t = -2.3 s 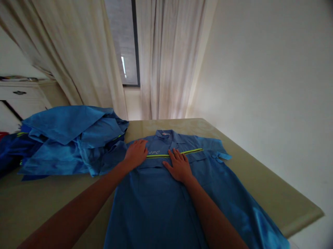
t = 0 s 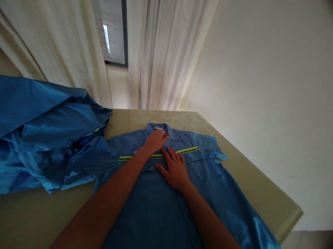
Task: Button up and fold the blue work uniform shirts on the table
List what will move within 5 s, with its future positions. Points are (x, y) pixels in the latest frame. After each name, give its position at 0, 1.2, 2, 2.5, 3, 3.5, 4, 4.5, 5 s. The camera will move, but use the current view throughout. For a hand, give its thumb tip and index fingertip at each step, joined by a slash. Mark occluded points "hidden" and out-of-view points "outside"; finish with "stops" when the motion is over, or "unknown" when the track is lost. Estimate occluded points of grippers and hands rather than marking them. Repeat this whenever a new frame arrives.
blue short-sleeved work shirt with yellow stripe: (166, 188) (168, 187) (169, 188) (171, 193) (174, 185) (175, 191) (175, 196) (172, 194) (174, 200)
left hand: (167, 137)/(165, 137) (150, 129)/(149, 123) (158, 135)/(162, 132) (156, 164)/(160, 161) (155, 158)/(159, 156) (157, 148)/(158, 147) (155, 155)/(158, 151) (124, 143)/(124, 140) (111, 138)/(107, 135)
right hand: (157, 164)/(162, 150) (158, 162)/(162, 149) (158, 163)/(163, 149) (185, 143)/(183, 143) (181, 138)/(181, 139) (177, 139)/(178, 139) (179, 145)/(182, 145) (177, 144)/(180, 140) (161, 146)/(162, 137)

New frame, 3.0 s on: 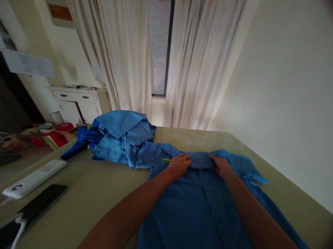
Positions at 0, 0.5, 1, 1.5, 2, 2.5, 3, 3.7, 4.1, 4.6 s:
blue short-sleeved work shirt with yellow stripe: (204, 195) (205, 199) (205, 207) (202, 203) (204, 205) (205, 205) (204, 202) (205, 203) (205, 206) (203, 207)
left hand: (187, 164)/(191, 164) (189, 157)/(190, 157) (187, 162)/(190, 160) (165, 150)/(164, 148) (159, 144)/(156, 143) (151, 145)/(150, 142) (161, 150)/(165, 148) (171, 153)/(174, 154) (172, 156)/(173, 151) (147, 160)/(140, 157)
right hand: (210, 153)/(210, 154) (206, 153)/(207, 153) (208, 159)/(211, 161) (206, 158)/(209, 155) (192, 156)/(193, 150) (186, 158)/(189, 153) (201, 153)/(200, 149) (216, 164)/(210, 162) (200, 160)/(201, 152) (170, 156)/(172, 147)

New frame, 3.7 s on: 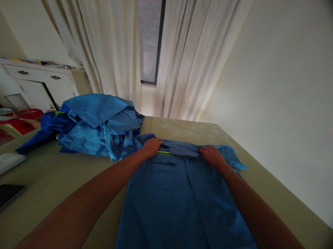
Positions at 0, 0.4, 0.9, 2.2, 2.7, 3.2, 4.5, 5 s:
blue short-sleeved work shirt with yellow stripe: (190, 190) (190, 193) (187, 194) (190, 185) (190, 185) (189, 184) (187, 187) (185, 203)
left hand: (159, 144)/(162, 145) (160, 147)/(161, 142) (132, 152)/(124, 148) (140, 160)/(145, 151) (139, 162)/(141, 159) (140, 163)/(141, 160) (144, 161)/(145, 165) (136, 161)/(139, 160)
right hand: (203, 153)/(197, 151) (188, 150)/(189, 142) (157, 146)/(161, 138) (161, 140)/(163, 134) (144, 138)/(145, 138) (143, 138)/(147, 138) (138, 142)/(143, 133) (163, 147)/(163, 139)

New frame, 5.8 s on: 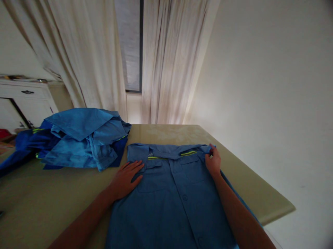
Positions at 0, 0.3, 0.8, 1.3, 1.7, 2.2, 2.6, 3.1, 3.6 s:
blue short-sleeved work shirt with yellow stripe: (177, 190) (177, 191) (177, 189) (177, 189) (176, 188) (176, 187) (173, 187) (176, 184) (174, 184)
left hand: (142, 176)/(145, 165) (143, 170)/(146, 163) (192, 152)/(194, 146) (187, 144)/(188, 145) (186, 145)/(183, 145) (191, 145)/(187, 145) (190, 146)/(184, 145) (177, 138)/(173, 135) (157, 142)/(152, 143)
right hand: (206, 154)/(206, 148) (199, 161)/(197, 150) (200, 162)/(194, 161) (200, 165)/(196, 162) (202, 164)/(198, 161) (203, 157)/(202, 159) (202, 161)/(206, 164) (199, 155)/(200, 153) (173, 145)/(176, 141)

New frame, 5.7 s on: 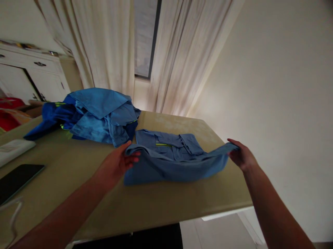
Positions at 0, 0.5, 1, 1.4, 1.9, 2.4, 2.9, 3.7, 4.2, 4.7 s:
blue short-sleeved work shirt with yellow stripe: (174, 158) (169, 153) (168, 155) (169, 151) (169, 149) (169, 150) (170, 160) (165, 160) (167, 160) (168, 163)
right hand: (229, 141)/(228, 142) (194, 140)/(194, 135) (196, 137)/(196, 137) (194, 135)/(200, 134) (193, 151)/(196, 145) (209, 159)/(214, 160) (194, 165)/(196, 153) (188, 141)/(191, 138) (196, 143)/(196, 140) (205, 155)/(201, 148)

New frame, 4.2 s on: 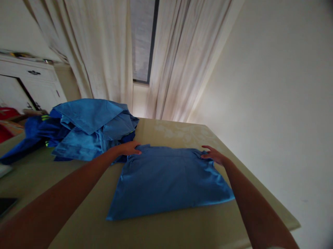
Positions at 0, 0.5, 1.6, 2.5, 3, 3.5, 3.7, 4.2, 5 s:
blue short-sleeved work shirt with yellow stripe: (169, 177) (169, 183) (179, 190) (210, 147) (211, 150) (208, 147) (207, 146) (214, 149) (214, 149)
left hand: (142, 154)/(140, 152) (140, 153)/(142, 152) (149, 159)/(150, 157) (186, 174)/(190, 174) (191, 179)/(193, 178) (193, 181)/(196, 180) (193, 180)/(196, 180) (193, 181)/(195, 182) (173, 156)/(174, 151)
right hand: (200, 155)/(200, 151) (212, 170)/(207, 161) (221, 170)/(217, 167) (210, 164)/(207, 159) (196, 135)/(200, 136) unknown

